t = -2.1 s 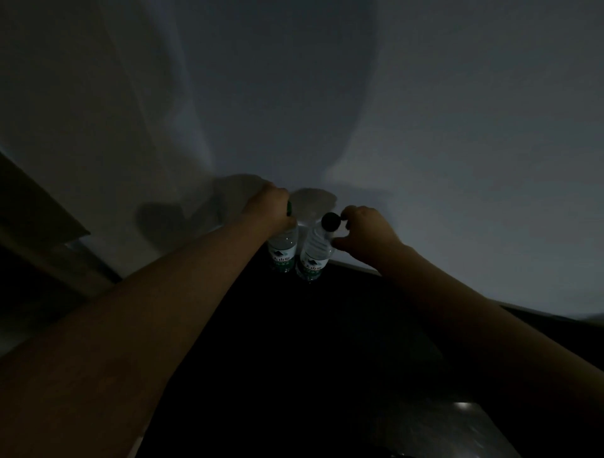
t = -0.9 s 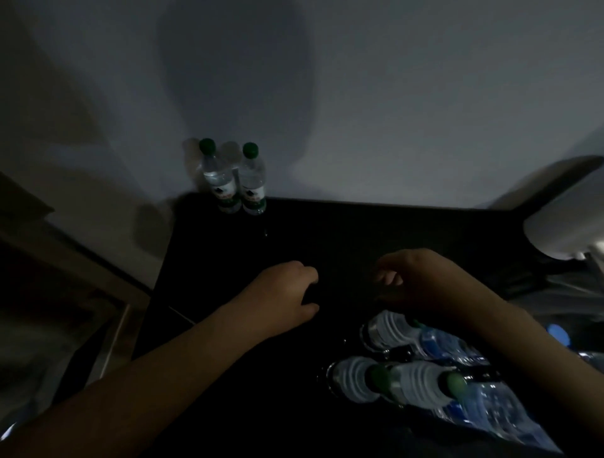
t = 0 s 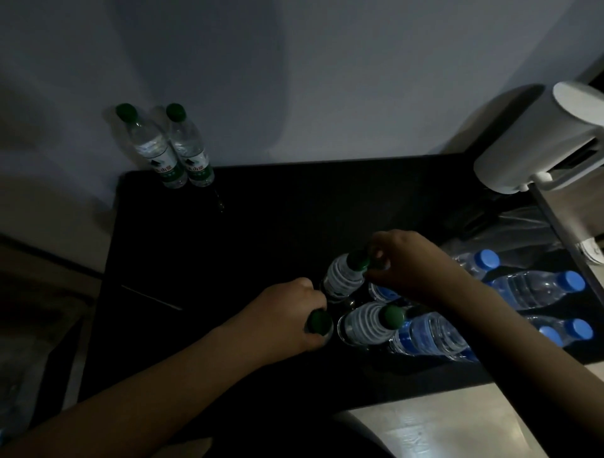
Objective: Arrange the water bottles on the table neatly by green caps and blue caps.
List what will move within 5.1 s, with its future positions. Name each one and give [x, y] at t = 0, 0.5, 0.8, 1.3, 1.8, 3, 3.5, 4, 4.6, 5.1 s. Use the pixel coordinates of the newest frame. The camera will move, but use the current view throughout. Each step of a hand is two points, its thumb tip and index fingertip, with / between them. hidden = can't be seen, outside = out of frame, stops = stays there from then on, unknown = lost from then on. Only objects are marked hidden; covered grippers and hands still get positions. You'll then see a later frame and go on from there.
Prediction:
green-capped water bottle: [343, 275] [341, 277] [341, 274] [307, 220] [255, 159] [204, 139] [203, 137] [219, 130] stops
green-capped water bottle: [319, 326] [316, 324] [294, 304] [246, 266] [214, 241] [190, 222] [193, 220] [196, 211] [241, 172] [261, 153]
left hand: [331, 335]/[323, 316] [327, 333]/[316, 318] [302, 307]/[293, 296] [246, 263]/[239, 250] [202, 225]/[193, 214] [168, 197]/[163, 191] [176, 200]/[167, 189] [181, 188]/[173, 179] [238, 147]/[230, 136] [261, 128]/[255, 116]
right hand: [363, 269]/[366, 253] [345, 269]/[355, 253] [346, 259]/[353, 248] [307, 197]/[311, 183] [248, 131]/[263, 120] [200, 118]/[211, 110] [203, 120]/[211, 112] [224, 124]/[232, 104] [322, 192]/[327, 180] [329, 203]/[331, 190]

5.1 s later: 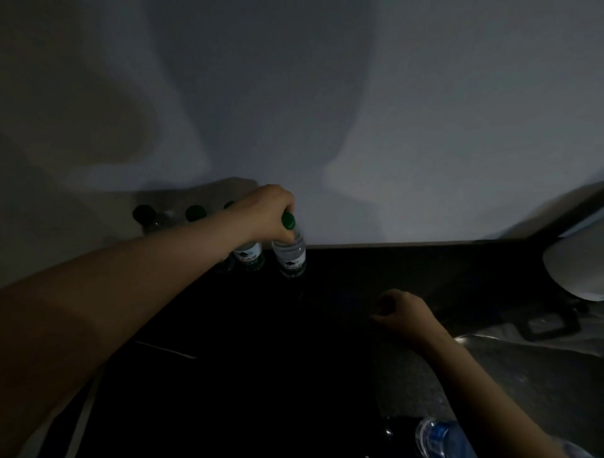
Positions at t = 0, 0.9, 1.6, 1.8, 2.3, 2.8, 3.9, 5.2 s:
green-capped water bottle: [290, 246] [279, 237] [279, 236] [278, 236] [279, 236] [284, 241] stops
left hand: [292, 236]/[286, 222] [285, 220]/[282, 207] [287, 215]/[278, 207] [285, 214]/[279, 207] [286, 213]/[280, 202] [289, 271]/[285, 254] outside outside
right hand: [368, 317]/[371, 301] [353, 324]/[355, 311] [352, 325]/[353, 309] [352, 324]/[353, 307] [353, 325]/[351, 304] [364, 340]/[358, 313] outside outside

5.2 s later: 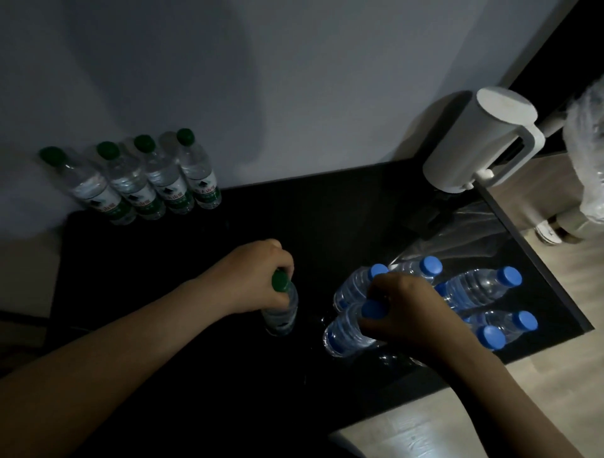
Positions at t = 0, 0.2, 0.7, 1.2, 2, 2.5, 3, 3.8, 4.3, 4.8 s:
green-capped water bottle: [280, 303] [257, 279] [238, 217] [238, 156] [222, 151] [224, 157] stops
blue-capped water bottle: [352, 330] [326, 300] [300, 245] [292, 208] [277, 201] [278, 204] [279, 207] [270, 163] [262, 161] [255, 159]
left hand: [289, 299]/[291, 285] [264, 270]/[265, 258] [246, 205]/[242, 196] [242, 144]/[238, 135] [226, 134]/[223, 126] [227, 143]/[225, 134] stops
right hand: [363, 318]/[367, 304] [336, 293]/[342, 278] [307, 230]/[311, 218] [294, 193]/[297, 182] [276, 188]/[278, 175] [279, 192]/[280, 178] [277, 192]/[278, 180] [262, 133]/[280, 129] [252, 126]/[269, 125] [245, 127]/[262, 122]

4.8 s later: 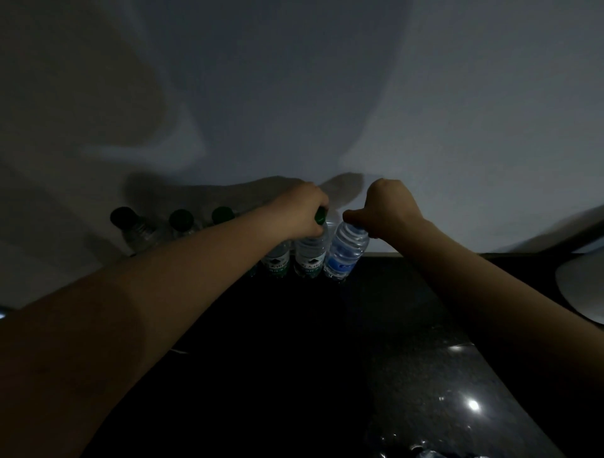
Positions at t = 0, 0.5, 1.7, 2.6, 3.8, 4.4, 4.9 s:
blue-capped water bottle: [346, 248] [347, 248] [365, 258] stops
blue-capped water bottle: outside outside outside outside [440, 438] [422, 334] [397, 262]
blue-capped water bottle: hidden hidden hidden outside outside outside [522, 364]
left hand: [320, 229]/[317, 220] [321, 229]/[318, 220] [322, 240]/[317, 219] outside outside [479, 358]/[491, 345] [430, 254]/[438, 241]
right hand: [345, 212]/[370, 214] [343, 213]/[370, 214] [401, 300]/[408, 275] outside outside outside [535, 349]/[539, 325]

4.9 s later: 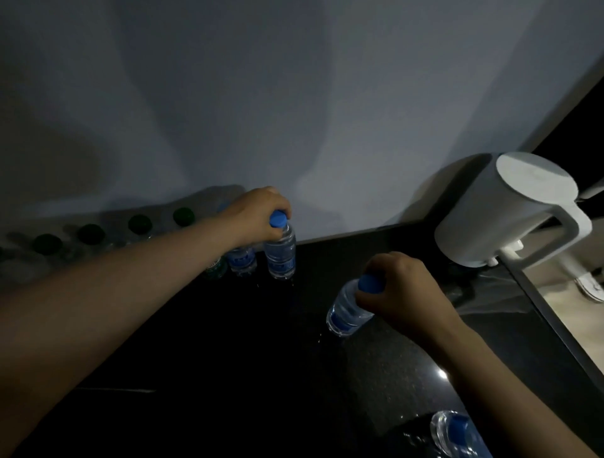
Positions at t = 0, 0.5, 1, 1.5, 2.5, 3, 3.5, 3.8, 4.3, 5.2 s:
blue-capped water bottle: [279, 246] [270, 234] [267, 235] [267, 235] [267, 234] [266, 234] [274, 246] stops
blue-capped water bottle: [352, 306] [335, 286] [336, 282] [323, 248] [303, 232] [300, 232] [304, 236] stops
left hand: [280, 232]/[288, 220] [269, 216]/[277, 206] [266, 216]/[272, 206] [268, 216]/[271, 208] [271, 214]/[273, 206] [270, 216]/[271, 208] [267, 213]/[266, 205] [279, 232]/[281, 210] [385, 423]/[390, 381] outside
right hand: [354, 290]/[358, 271] [337, 271]/[341, 253] [336, 265]/[340, 245] [322, 220]/[333, 210] [297, 199]/[312, 196] [290, 197]/[309, 202] [328, 256]/[336, 244] [360, 301]/[367, 287] [500, 457]/[498, 423] outside

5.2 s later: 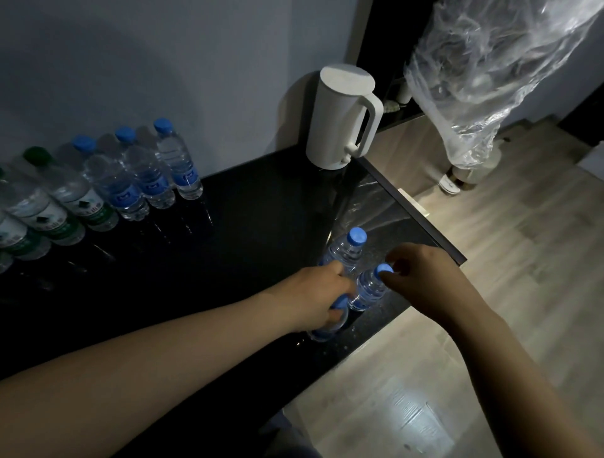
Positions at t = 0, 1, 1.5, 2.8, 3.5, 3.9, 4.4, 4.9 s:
blue-capped water bottle: [330, 319] [232, 212] [212, 166] [206, 140] stops
blue-capped water bottle: [343, 252] [316, 237] [286, 191] [259, 167] [245, 143] [237, 139] [236, 138] [232, 128]
left hand: [342, 313]/[350, 294] [237, 198]/[243, 192] [209, 149]/[222, 144] [200, 125]/[212, 125] [202, 125]/[215, 118] [203, 125]/[215, 117] [201, 124]/[214, 116] [205, 120]/[214, 113]
right hand: [381, 271]/[383, 258] [319, 210]/[325, 195] [282, 163]/[286, 149] [256, 145]/[258, 135] [237, 117]/[248, 111] [228, 115]/[238, 108] [231, 117]/[240, 109] [254, 136]/[258, 126]

